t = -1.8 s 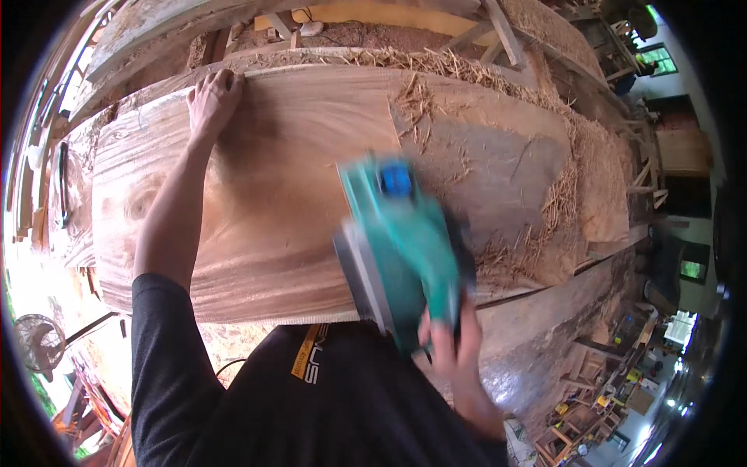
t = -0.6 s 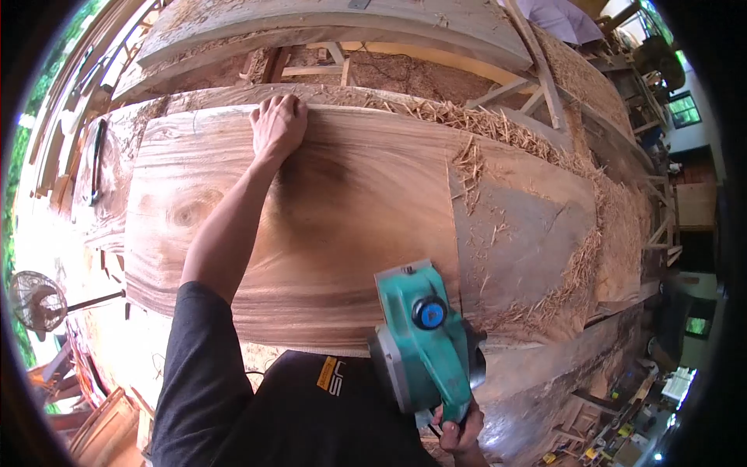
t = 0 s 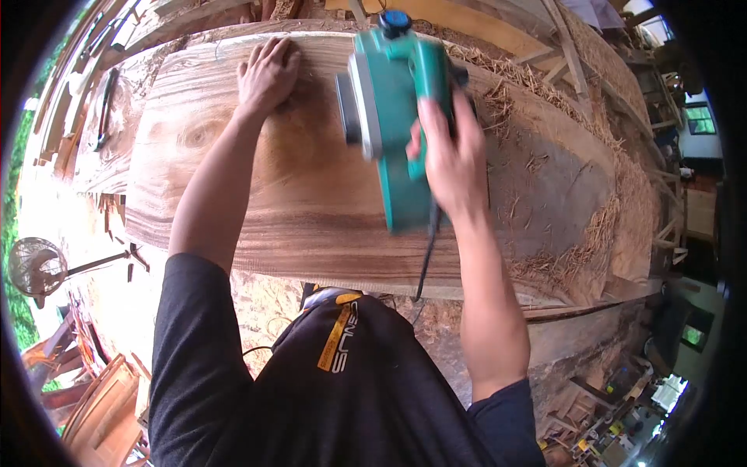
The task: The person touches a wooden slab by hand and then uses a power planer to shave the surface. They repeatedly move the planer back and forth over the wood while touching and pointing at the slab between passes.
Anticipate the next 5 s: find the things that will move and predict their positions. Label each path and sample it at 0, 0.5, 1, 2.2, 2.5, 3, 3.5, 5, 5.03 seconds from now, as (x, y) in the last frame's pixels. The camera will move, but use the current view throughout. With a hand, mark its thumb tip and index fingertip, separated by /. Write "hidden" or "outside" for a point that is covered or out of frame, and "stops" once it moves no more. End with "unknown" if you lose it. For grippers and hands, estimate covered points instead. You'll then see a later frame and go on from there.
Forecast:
green electric power planer: (399, 114) (425, 277) (390, 86) (470, 192) (469, 302) (453, 83) (478, 240) (479, 189) (479, 189)
left hand: (294, 50)/(281, 37) (258, 62)/(246, 51) (271, 65)/(246, 48) (337, 68)/(311, 44) (337, 67)/(310, 43) (338, 69)/(312, 46) (342, 75)/(315, 48) (237, 255)/(215, 272) (237, 255)/(215, 272)
right hand: (424, 108)/(422, 89) (449, 350)/(460, 309) (417, 68)/(414, 52) (508, 232)/(513, 197) (489, 370)/(502, 335) (485, 73)/(483, 68) (501, 276)/(507, 245) (442, 203)/(444, 173) (442, 203)/(444, 173)

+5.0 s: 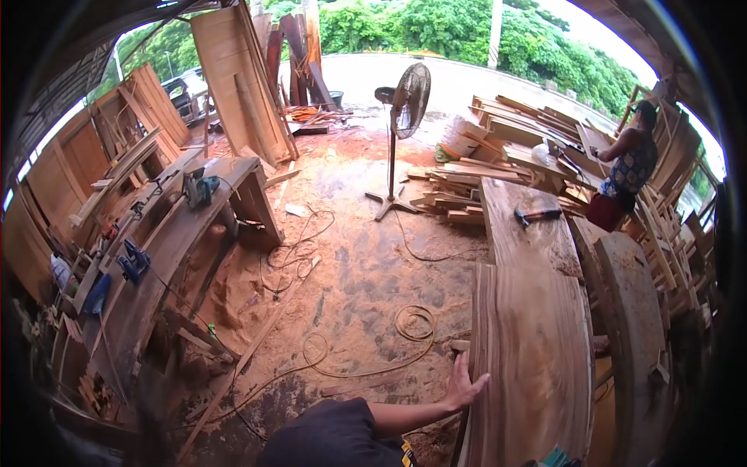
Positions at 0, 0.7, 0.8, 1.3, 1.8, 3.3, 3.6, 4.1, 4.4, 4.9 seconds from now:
green electric power planer: (558, 459) (558, 459) (558, 459) (558, 459) outside outside outside outside outside outside
left hand: (487, 373)/(463, 350) (499, 370)/(483, 349) (500, 371)/(482, 350) (518, 386)/(529, 356) (553, 439)/(562, 421) outside outside/(583, 457) (562, 444)/(576, 428) stops

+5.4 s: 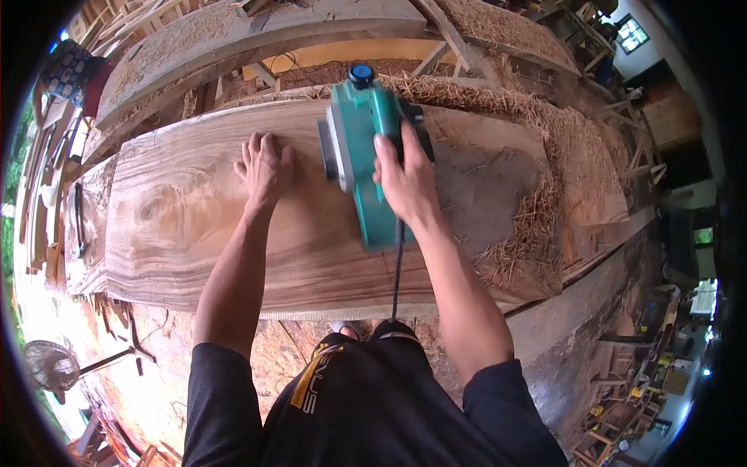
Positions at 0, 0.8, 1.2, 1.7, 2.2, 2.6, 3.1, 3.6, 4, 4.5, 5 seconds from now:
green electric power planer: (373, 149) (375, 168) (392, 225) (395, 231) (392, 186) (410, 299) (373, 139) (424, 318) (394, 217) (373, 163) (408, 286)
left hand: (288, 148)/(268, 134) (296, 146)/(272, 126) (294, 150)/(271, 129) (291, 149)/(271, 131) (274, 143)/(272, 124) (258, 407)/(219, 395) (290, 459)/(230, 457) (428, 282)/(410, 257) (310, 138)/(288, 121) (300, 149)/(276, 125) (300, 149)/(275, 127)
right hand: (378, 139)/(387, 122) (386, 172)/(396, 152) (413, 250)/(421, 217) (403, 274)/(417, 242) (395, 190)/(406, 164) (427, 365)/(443, 327) (369, 115)/(382, 100) (438, 385)/(451, 350) (409, 251)/(420, 221) (386, 153)/(388, 138) (433, 344)/(442, 311)

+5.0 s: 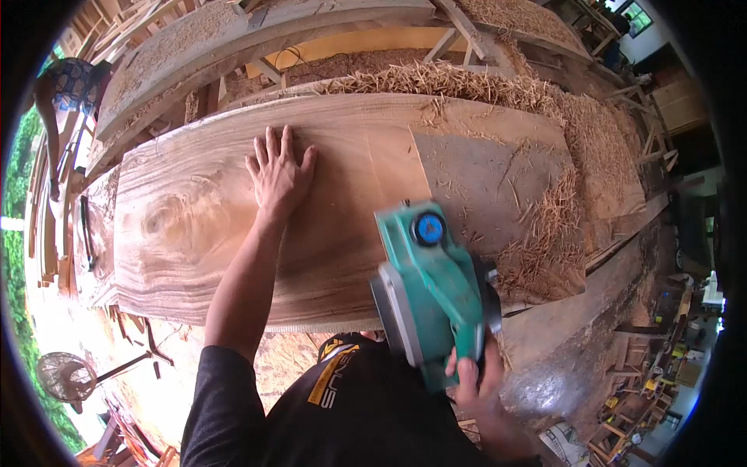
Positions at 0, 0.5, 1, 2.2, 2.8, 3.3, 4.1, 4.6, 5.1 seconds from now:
green electric power planer: (434, 298) (382, 130) (417, 265) (415, 253) (418, 243) (418, 255) (433, 317) (411, 228) (389, 169)
left hand: (311, 150)/(282, 127) (312, 150)/(283, 126) (311, 152)/(282, 129) (302, 148)/(279, 128) (302, 147)/(280, 125) (304, 148)/(280, 128) (427, 265)/(429, 228) (384, 151)/(363, 122) (285, 142)/(257, 122)
right hand: (461, 359)/(471, 323) (396, 112)/(396, 108) (445, 318)/(454, 281) (432, 305)/(447, 267) (445, 282)/(453, 242) (448, 312)/(458, 273) (463, 376)/(469, 343) (441, 272)/(446, 236) (413, 163)/(408, 159)

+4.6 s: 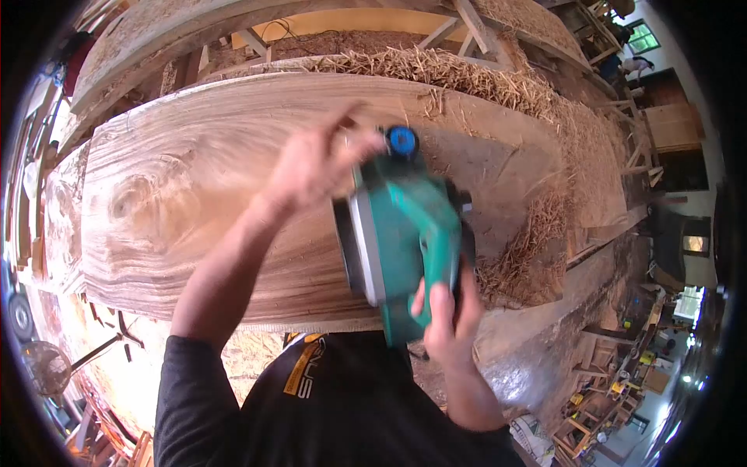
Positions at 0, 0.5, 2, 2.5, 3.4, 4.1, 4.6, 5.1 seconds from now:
green electric power planer: (404, 233) (387, 166) (366, 288) (359, 239) (361, 104) (417, 305) (379, 110) (404, 337)
left hand: (381, 144)/(358, 107) (266, 121)/(237, 97) (239, 110)/(227, 99) (247, 108)/(232, 97) (265, 115)/(239, 92) (266, 117)/(239, 94) (267, 116)/(241, 92) (170, 156)/(151, 142)
right hand: (434, 285)/(441, 244) (416, 163)/(408, 156) (391, 360)/(403, 319) (384, 283)/(396, 243) (364, 71)/(371, 69) (432, 372)/(450, 336) (390, 82)/(395, 78) (431, 406)/(441, 373)

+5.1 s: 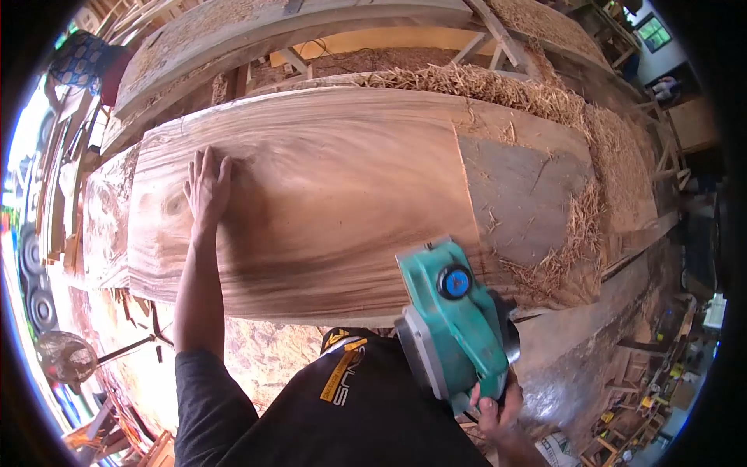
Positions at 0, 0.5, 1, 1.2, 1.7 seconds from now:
green electric power planer: (455, 330) (339, 149) (410, 321) (351, 237) (380, 218)
right hand: (478, 397)/(488, 365) (338, 118)/(343, 115) (442, 392)/(455, 349) (377, 278)/(387, 237) (405, 245)/(405, 217)

